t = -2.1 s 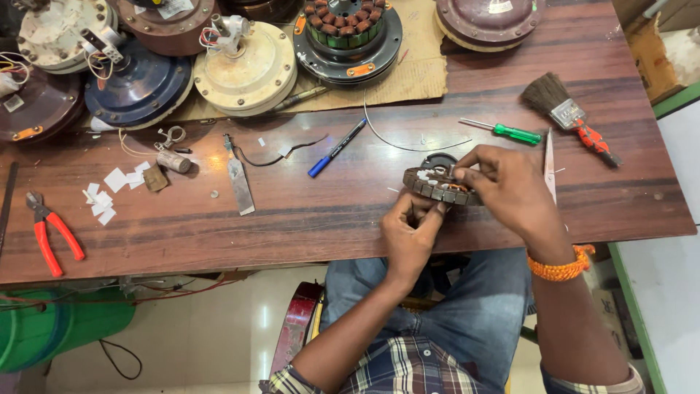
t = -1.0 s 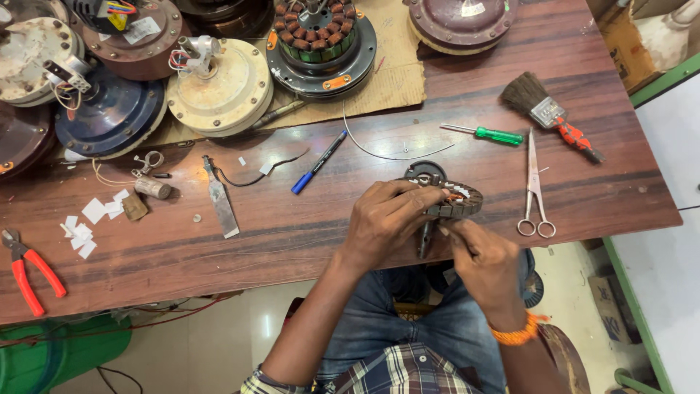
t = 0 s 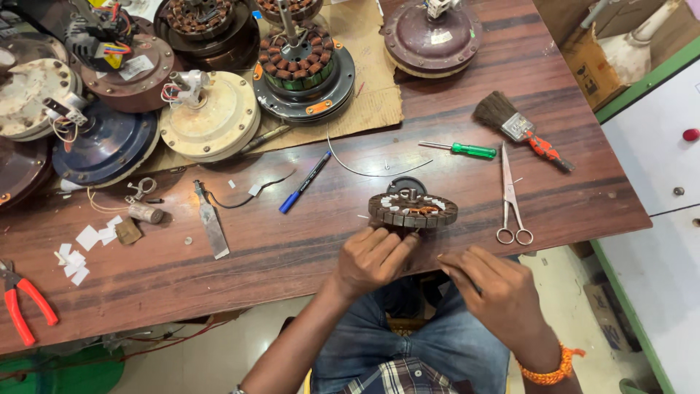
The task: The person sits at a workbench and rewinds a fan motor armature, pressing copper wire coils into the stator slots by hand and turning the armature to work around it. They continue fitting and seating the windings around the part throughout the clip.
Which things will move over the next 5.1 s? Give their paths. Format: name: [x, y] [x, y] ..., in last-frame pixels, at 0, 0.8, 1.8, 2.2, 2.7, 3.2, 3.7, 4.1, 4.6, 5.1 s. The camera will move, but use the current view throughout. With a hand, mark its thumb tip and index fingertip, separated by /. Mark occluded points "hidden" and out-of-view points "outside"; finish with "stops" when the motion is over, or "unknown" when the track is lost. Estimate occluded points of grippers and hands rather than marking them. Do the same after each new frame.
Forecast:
round slotted fan stator on shaft: [412, 209] [407, 210] [406, 210] [415, 215] [413, 221] [402, 219] [413, 220] [405, 218] [406, 223] [410, 223]
thin copper winding wire: [428, 243] [428, 207] [419, 217] [421, 231] [425, 247] [415, 215] [444, 213] [417, 231] [423, 229] [421, 256]
left hand: [405, 246]/[410, 237] [408, 239]/[403, 233] [394, 230]/[411, 197] [396, 250]/[417, 237] [416, 254]/[409, 251] [401, 234]/[396, 242] [410, 236]/[426, 208] [399, 236]/[405, 204] [394, 250]/[414, 226] [399, 255]/[405, 244]
right hand: [446, 268]/[446, 256] [438, 197]/[444, 197] [417, 239]/[415, 233] [418, 254]/[419, 252] [437, 260]/[438, 251] [417, 205]/[421, 201] [460, 218]/[459, 217] [420, 249]/[424, 241] [419, 253]/[416, 246] [437, 273]/[434, 262]

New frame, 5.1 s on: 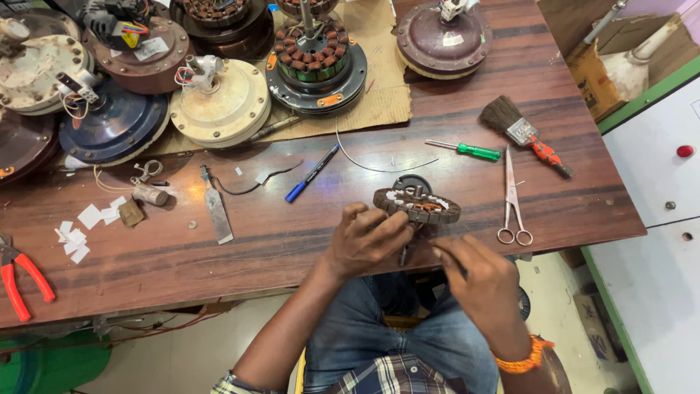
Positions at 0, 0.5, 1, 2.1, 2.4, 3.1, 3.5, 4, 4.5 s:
thin copper winding wire: [427, 236] [413, 214] [425, 202] [439, 215] [441, 216] [440, 212] [431, 212] [430, 217] [430, 244]
left hand: [404, 236]/[411, 225] [409, 232]/[408, 230] [412, 215]/[410, 220] [407, 220]/[422, 199] [410, 221]/[426, 198] [411, 223]/[427, 198] [402, 218]/[417, 194] [408, 223]/[421, 199] [414, 259]/[424, 239]
right hand: [441, 253]/[439, 242] [415, 209]/[416, 200] [428, 191]/[427, 189] [450, 228]/[454, 222] [446, 232]/[451, 225] [451, 229]/[449, 214] [447, 233]/[439, 217] [439, 247]/[428, 227] [439, 276]/[431, 257]

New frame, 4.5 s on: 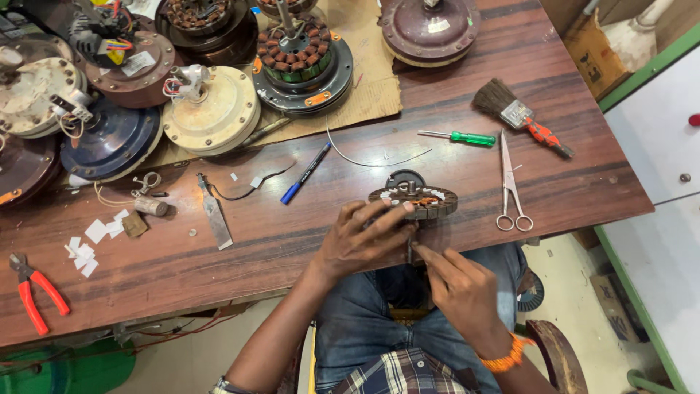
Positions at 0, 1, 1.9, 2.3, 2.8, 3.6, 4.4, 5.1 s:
round slotted fan stator on shaft: [413, 201] [414, 198] [419, 186] [415, 188] [416, 195] [403, 198] [414, 194] [416, 186]
thin copper winding wire: [419, 232] [421, 192] [431, 205] [425, 203] [419, 225] [409, 200] [416, 191] [439, 182]
left hand: [405, 248]/[412, 227] [410, 215]/[407, 223] [406, 207]/[417, 169] [406, 205]/[414, 174] [421, 237]/[422, 222] [410, 222]/[410, 227] [415, 223]/[417, 226] [420, 216]/[414, 204]
right hand: [430, 264]/[421, 245] [418, 175]/[418, 171] [439, 235]/[444, 228] [429, 227]/[423, 220] [418, 242]/[420, 237] [411, 194]/[412, 188] [416, 187]/[417, 187] [453, 158]/[460, 157]

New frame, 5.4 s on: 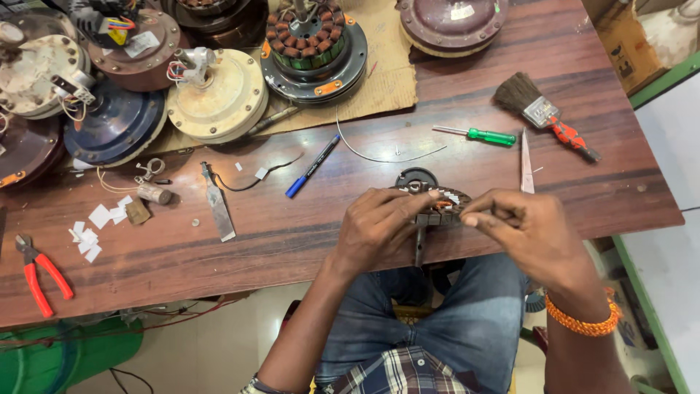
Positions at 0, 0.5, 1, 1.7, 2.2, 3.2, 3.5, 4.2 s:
round slotted fan stator on shaft: [431, 206] [419, 202] [426, 201] [421, 203] [407, 207] [423, 203] [415, 204] [418, 208]
thin copper winding wire: [451, 209] [429, 216] [435, 211] [437, 240] [412, 210] [446, 214] [430, 219] [424, 246]
left hand: [419, 223]/[433, 190] [407, 219]/[417, 201] [412, 220]/[433, 199] [415, 237]/[418, 231] [412, 234]/[412, 236] [410, 218]/[426, 184] [404, 219]/[413, 184] [405, 249]/[414, 236]
right hand: [469, 218]/[467, 214] [428, 240]/[430, 235] [429, 231]/[425, 226] [458, 257]/[462, 249] [412, 205]/[415, 197] [464, 233]/[464, 223] [434, 236]/[438, 232] [433, 264]/[434, 257]

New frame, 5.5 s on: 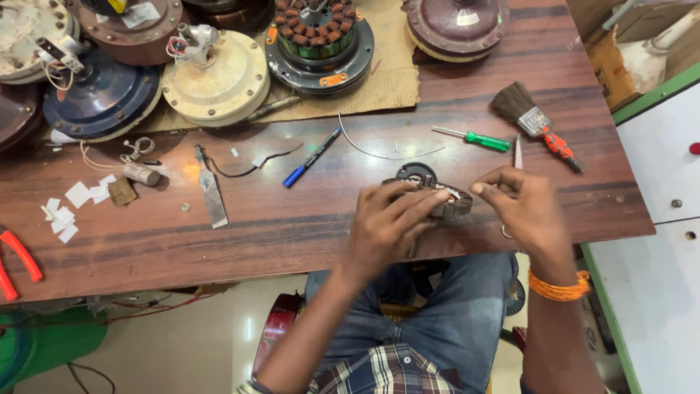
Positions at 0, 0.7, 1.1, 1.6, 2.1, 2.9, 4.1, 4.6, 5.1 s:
round slotted fan stator on shaft: [429, 198] [426, 198] [431, 204] [429, 204] [415, 203] [426, 198] [424, 207] [422, 205] [416, 205]
thin copper winding wire: [462, 194] [439, 215] [440, 216] [440, 249] [422, 204] [453, 194] [426, 231] [433, 240] [421, 204]
left hand: [429, 227]/[440, 197] [414, 215]/[429, 174] [411, 248]/[439, 228] [415, 240]/[422, 231] [416, 228]/[413, 232] [435, 229]/[426, 219] [407, 258]/[428, 231] [422, 237]/[412, 234] [415, 228]/[412, 235]
right hand: [478, 188]/[480, 191] [440, 234]/[445, 231] [429, 240]/[428, 233] [455, 267]/[462, 261] [427, 199]/[428, 191] [477, 181]/[482, 182] [420, 254]/[419, 250] [446, 254]/[452, 247] [418, 199]/[420, 196]

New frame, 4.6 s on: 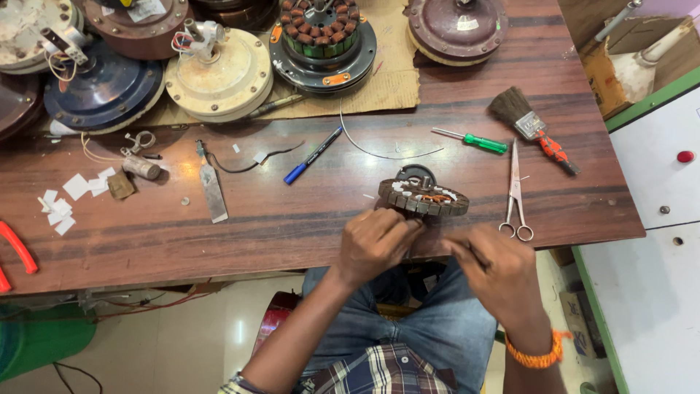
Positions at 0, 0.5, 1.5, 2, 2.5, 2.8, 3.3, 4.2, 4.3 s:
round slotted fan stator on shaft: [423, 197] [417, 196] [436, 195] [425, 197] [425, 199] [421, 200] [418, 197] [438, 196] [436, 196]
thin copper winding wire: [434, 230] [423, 195] [456, 204] [434, 208] [425, 234] [423, 224] [420, 192] [460, 201] [452, 206]
left hand: [423, 228]/[413, 225] [416, 219]/[413, 226] [429, 215]/[449, 183] [420, 240]/[438, 207] [417, 235]/[417, 226] [417, 233]/[411, 225] [417, 226]/[413, 228] [428, 212]/[453, 184] [422, 214]/[444, 181]
right hand: [446, 243]/[453, 236] [420, 190]/[422, 187] [474, 217]/[471, 214] [426, 231]/[424, 225] [433, 252]/[437, 244] [428, 220]/[438, 217] [420, 187]/[423, 189] [474, 208]/[473, 207] [466, 218]/[465, 217]

